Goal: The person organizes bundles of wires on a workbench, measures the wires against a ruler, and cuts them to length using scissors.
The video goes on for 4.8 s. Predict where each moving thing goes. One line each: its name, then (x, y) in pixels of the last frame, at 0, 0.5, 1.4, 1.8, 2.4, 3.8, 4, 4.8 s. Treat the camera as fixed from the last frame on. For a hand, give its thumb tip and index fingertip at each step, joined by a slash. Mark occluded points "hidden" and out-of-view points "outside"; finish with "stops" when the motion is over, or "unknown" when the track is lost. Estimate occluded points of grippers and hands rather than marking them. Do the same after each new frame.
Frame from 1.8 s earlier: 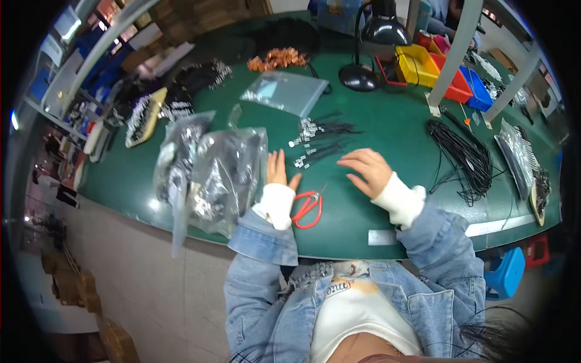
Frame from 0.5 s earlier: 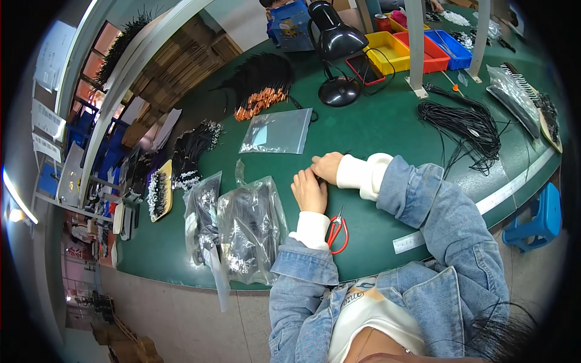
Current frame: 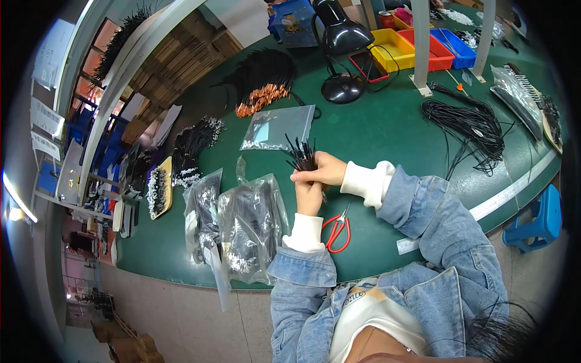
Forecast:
bundle of short black wires with white connectors: (304, 162) (307, 168) (297, 163) (309, 163) (314, 197) (308, 161) (313, 160) (306, 194)
left hand: (318, 169)/(318, 168) (321, 171)/(313, 162) (277, 176)/(292, 160) (280, 178)/(281, 168) (305, 172)/(321, 185) (270, 182)/(283, 168) (269, 183)/(277, 171) (311, 180)/(320, 199)
right hand: (293, 181)/(295, 175) (295, 175)/(305, 177) (277, 164)/(289, 175) (293, 166)/(307, 175) (299, 202)/(314, 205) (295, 169)/(297, 171) (302, 174)/(312, 177) (310, 210)/(331, 205)

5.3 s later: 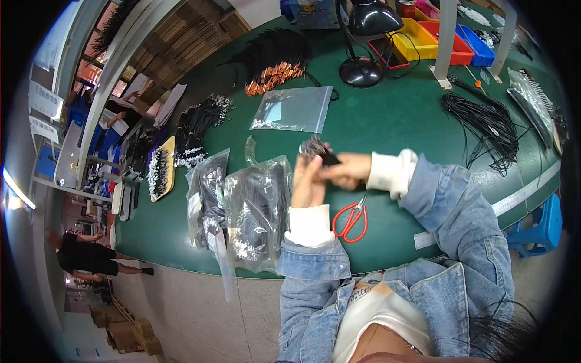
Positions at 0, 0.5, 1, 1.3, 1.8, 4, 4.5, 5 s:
bundle of short black wires with white connectors: (322, 156) (336, 145) (365, 143) stops
bundle of long black wires: (484, 123) (484, 123) (478, 121) (468, 122) (509, 119) (495, 48) hidden (475, 192)
single long black wire: hidden hidden hidden hidden hidden (444, 149) (436, 145) (494, 175)
left hand: (317, 158)/(314, 143) (292, 158)/(287, 151) (308, 173)/(311, 169) (346, 194)/(348, 191) (409, 195)/(409, 185) (443, 87)/(436, 59) (425, 109)/(423, 109) (490, 141)/(492, 145)
right hand: (320, 171)/(344, 179) (326, 163)/(325, 134) (475, 91)/(476, 83) (479, 98)/(482, 92) (512, 52)/(508, 47) unknown

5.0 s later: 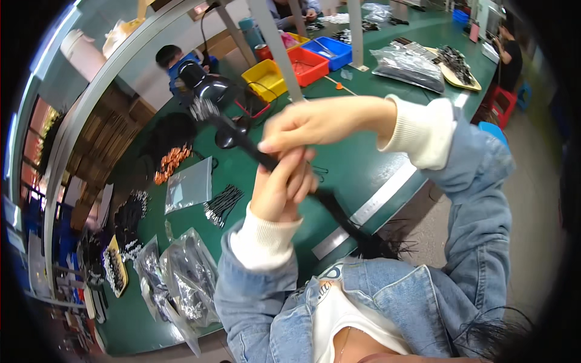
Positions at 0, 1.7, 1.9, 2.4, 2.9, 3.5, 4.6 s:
bundle of long black wires: (318, 193) (270, 224) (274, 224) (321, 228) (301, 211) (298, 209) (325, 191)
single long black wire: (320, 172) (373, 158) (363, 147) (379, 150) (349, 208) (350, 215) hidden
left hand: (297, 148)/(305, 149) (192, 176)/(201, 174) (227, 165)/(239, 162) (327, 166)/(346, 172) (274, 152)/(285, 161) (264, 155)/(273, 171) (300, 151)/(316, 203)
right hand: (262, 147)/(280, 157) (464, 153)/(465, 161) (527, 149)/(523, 144) (409, 141)/(398, 142) (400, 225)/(399, 232) (428, 238)/(427, 244) (367, 208)/(380, 159)

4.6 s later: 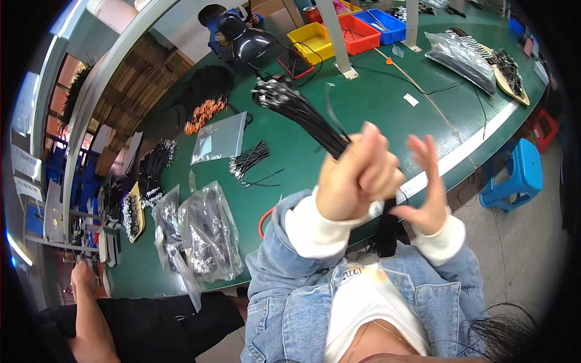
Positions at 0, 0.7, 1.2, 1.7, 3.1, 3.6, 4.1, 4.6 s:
bundle of long black wires: (363, 168) (359, 230) (350, 222) (353, 223) (347, 220) (357, 221) (366, 234) (356, 233)
single long black wire: (437, 90) (437, 90) (437, 90) (450, 84) (436, 125) (428, 150) (363, 160) (391, 226)
left hand: (343, 118)/(350, 179) (290, 193)/(299, 224) (295, 186)/(302, 215) (298, 180)/(305, 206) (304, 175)/(323, 169) (345, 182)/(366, 181) (357, 194)/(362, 217) (342, 189)/(345, 219)
right hand: (399, 195)/(423, 146) (457, 239)/(455, 216) (406, 90)/(409, 82) (417, 78)/(417, 75) (500, 153)/(497, 145) (404, 185)/(401, 185) (408, 223)/(402, 229) (495, 216)/(494, 207)

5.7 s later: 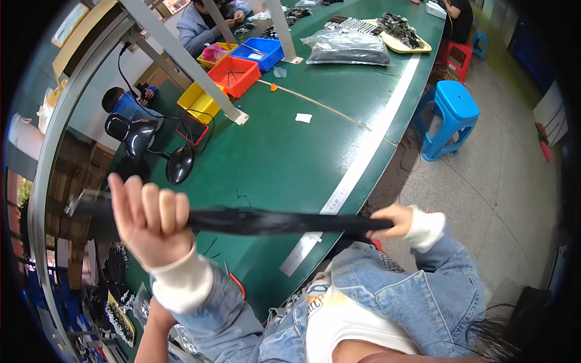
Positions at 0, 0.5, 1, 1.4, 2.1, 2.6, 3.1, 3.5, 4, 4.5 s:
bundle of long black wires: (250, 221) (319, 160) (298, 179) (309, 213) (297, 207) (301, 264) (242, 225) (233, 236) (217, 221) (245, 211)
left hand: (112, 179)/(137, 221) (59, 233)/(102, 268) (165, 166)/(189, 206) (136, 248)/(188, 289) (132, 289)/(153, 307) (209, 243)/(220, 230) (224, 217)/(211, 196) (216, 215)/(214, 194) (138, 229)/(146, 231) (168, 207)/(170, 202)
right hand: (375, 238)/(370, 230) (474, 48)/(479, 45) (374, 134)/(366, 110) (364, 178)/(316, 185) (417, 79)/(415, 80) (307, 88)/(297, 102) (231, 228)/(216, 206) (245, 226)/(239, 217) (289, 216)/(284, 208) (331, 192)/(321, 189)

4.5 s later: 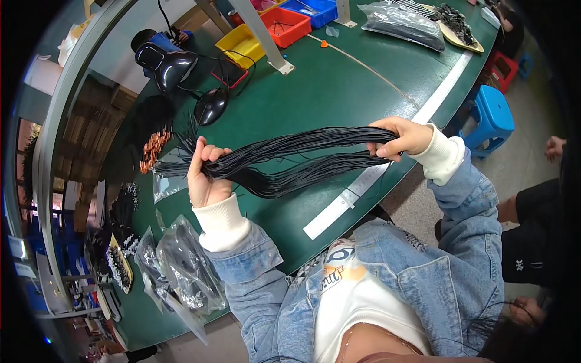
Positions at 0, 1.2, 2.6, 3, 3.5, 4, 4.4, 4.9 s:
bundle of long black wires: (286, 159) (245, 164) (320, 176) (318, 174) (331, 159) (337, 168) (334, 155) (337, 134)
left hand: (196, 145)/(199, 140) (168, 162)/(172, 154) (258, 147)/(261, 140) (299, 126)/(311, 112) (306, 116)/(307, 106) (305, 121)/(304, 117) (300, 119)/(302, 108) (302, 145)/(313, 138)
right hand: (381, 158)/(370, 152) (344, 127)/(339, 115) (345, 123)/(340, 123) (361, 193)/(359, 188) (345, 110)/(337, 105) (344, 122)/(336, 122) (363, 110)/(357, 109) (370, 81)/(354, 80)

